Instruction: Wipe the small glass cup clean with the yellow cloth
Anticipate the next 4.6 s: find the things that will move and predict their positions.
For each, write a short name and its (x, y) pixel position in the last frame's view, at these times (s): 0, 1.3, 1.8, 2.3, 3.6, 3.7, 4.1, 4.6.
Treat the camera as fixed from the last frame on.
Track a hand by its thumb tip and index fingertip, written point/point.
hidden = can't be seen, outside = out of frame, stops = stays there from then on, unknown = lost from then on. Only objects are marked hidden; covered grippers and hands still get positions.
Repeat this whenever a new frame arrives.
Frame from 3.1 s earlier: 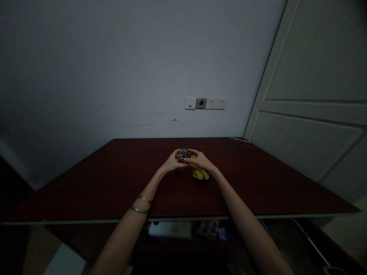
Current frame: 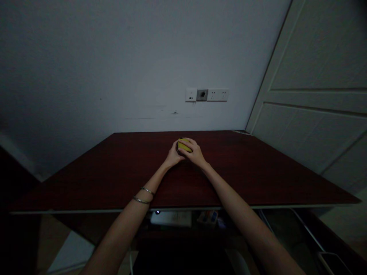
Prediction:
right hand: (181, 150)/(180, 141) (184, 146)/(183, 139) (184, 147)/(182, 140) (187, 142)/(185, 136) (183, 146)/(182, 141) (184, 144)/(184, 139) (185, 144)/(184, 139) (185, 147)/(183, 140)

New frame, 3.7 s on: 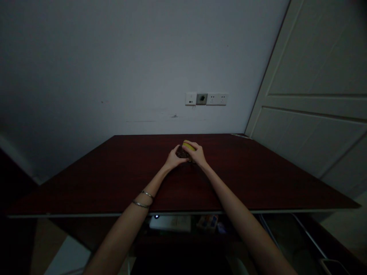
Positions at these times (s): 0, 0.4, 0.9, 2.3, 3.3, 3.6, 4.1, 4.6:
yellow cloth: (189, 148) (189, 148) (188, 148) (187, 148) (193, 154) (190, 154) (196, 161) (197, 163)
left hand: (189, 159)/(181, 145) (188, 159)/(181, 146) (188, 155)/(182, 148) (188, 158)/(182, 149) (183, 149)/(180, 148) (184, 150)/(183, 149) (186, 162)/(184, 148) (187, 160)/(185, 147)
right hand: (184, 147)/(184, 142) (185, 147)/(184, 143) (185, 150)/(183, 143) (183, 151)/(182, 147) (186, 160)/(186, 140) (184, 160)/(183, 142) (186, 155)/(186, 144) (187, 154)/(186, 146)

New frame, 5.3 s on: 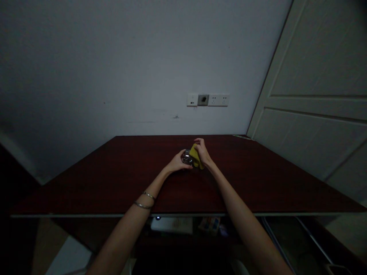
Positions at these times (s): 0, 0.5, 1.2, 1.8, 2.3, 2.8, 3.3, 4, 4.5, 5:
small glass cup: (187, 157) (185, 155) (183, 152) (182, 152) (183, 153) (183, 154) (183, 154) (182, 152) stops
yellow cloth: (195, 156) (193, 156) (194, 154) (193, 154) (193, 156) (191, 153) stops
left hand: (193, 168)/(190, 151) (192, 165)/(188, 149) (190, 162)/(184, 145) (189, 162)/(183, 145) (189, 163)/(183, 145) (188, 163)/(183, 146) (187, 163)/(183, 146) (189, 161)/(182, 146) (189, 158)/(184, 148) (189, 157)/(184, 147)
right hand: (196, 146)/(195, 141) (190, 147)/(191, 147) (190, 149)/(189, 144) (189, 147)/(188, 143) (188, 148)/(188, 144) (187, 149)/(186, 144) (186, 149)/(185, 145) (187, 150)/(186, 146) stops

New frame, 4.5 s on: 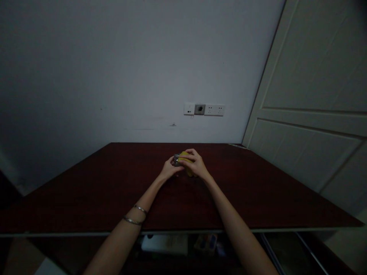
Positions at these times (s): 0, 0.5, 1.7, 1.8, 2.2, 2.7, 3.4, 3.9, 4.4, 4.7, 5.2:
yellow cloth: (186, 160) (187, 161) (187, 161) (187, 161) (187, 161) (188, 163) (190, 164) (191, 172) (192, 175) (195, 176) (198, 176)
right hand: (181, 161)/(180, 156) (182, 162)/(180, 157) (183, 158)/(182, 154) (183, 158)/(182, 154) (183, 158)/(183, 154) (184, 157)/(183, 153) (186, 155)/(186, 153) (183, 172)/(183, 151) (181, 171)/(182, 155) (182, 167)/(182, 159) (186, 164)/(186, 156)

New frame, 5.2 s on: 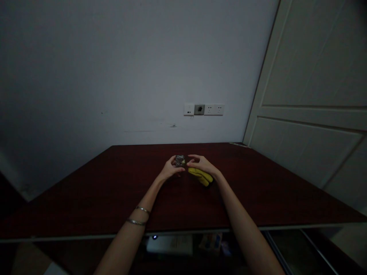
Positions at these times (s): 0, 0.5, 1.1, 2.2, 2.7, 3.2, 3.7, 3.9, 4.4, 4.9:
yellow cloth: (200, 176) (193, 166) (187, 160) (186, 159) (185, 159) (189, 164) stops
right hand: (188, 164)/(187, 156) (187, 154)/(194, 154) (185, 158)/(183, 154) (182, 162)/(181, 159) (183, 162)/(180, 158) (184, 159)/(181, 157) (186, 156)/(184, 155) stops

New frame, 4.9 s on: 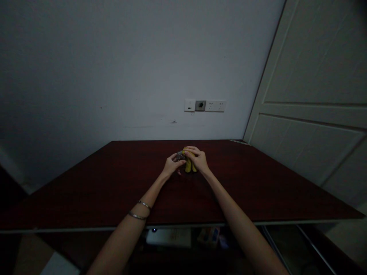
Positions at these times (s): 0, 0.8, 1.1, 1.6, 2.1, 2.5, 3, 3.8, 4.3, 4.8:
yellow cloth: (190, 163) (185, 159) (191, 163) (192, 164) (193, 166) (193, 174) (192, 176) (195, 176) (196, 169) (193, 165)
left hand: (186, 161)/(182, 155) (185, 164)/(181, 156) (188, 166)/(184, 155) (188, 165)/(184, 155) (183, 158)/(180, 153) (182, 157)/(181, 156) (182, 157)/(183, 157) (185, 169)/(182, 152) (186, 166)/(181, 153) (191, 170)/(188, 156)
right hand: (186, 152)/(184, 151) (181, 161)/(179, 159) (186, 154)/(183, 153) (187, 153)/(186, 151) (189, 152)/(188, 150) (183, 167)/(183, 148) (182, 168)/(182, 151) (183, 163)/(182, 156) (188, 157)/(189, 148) (187, 152)/(196, 147)

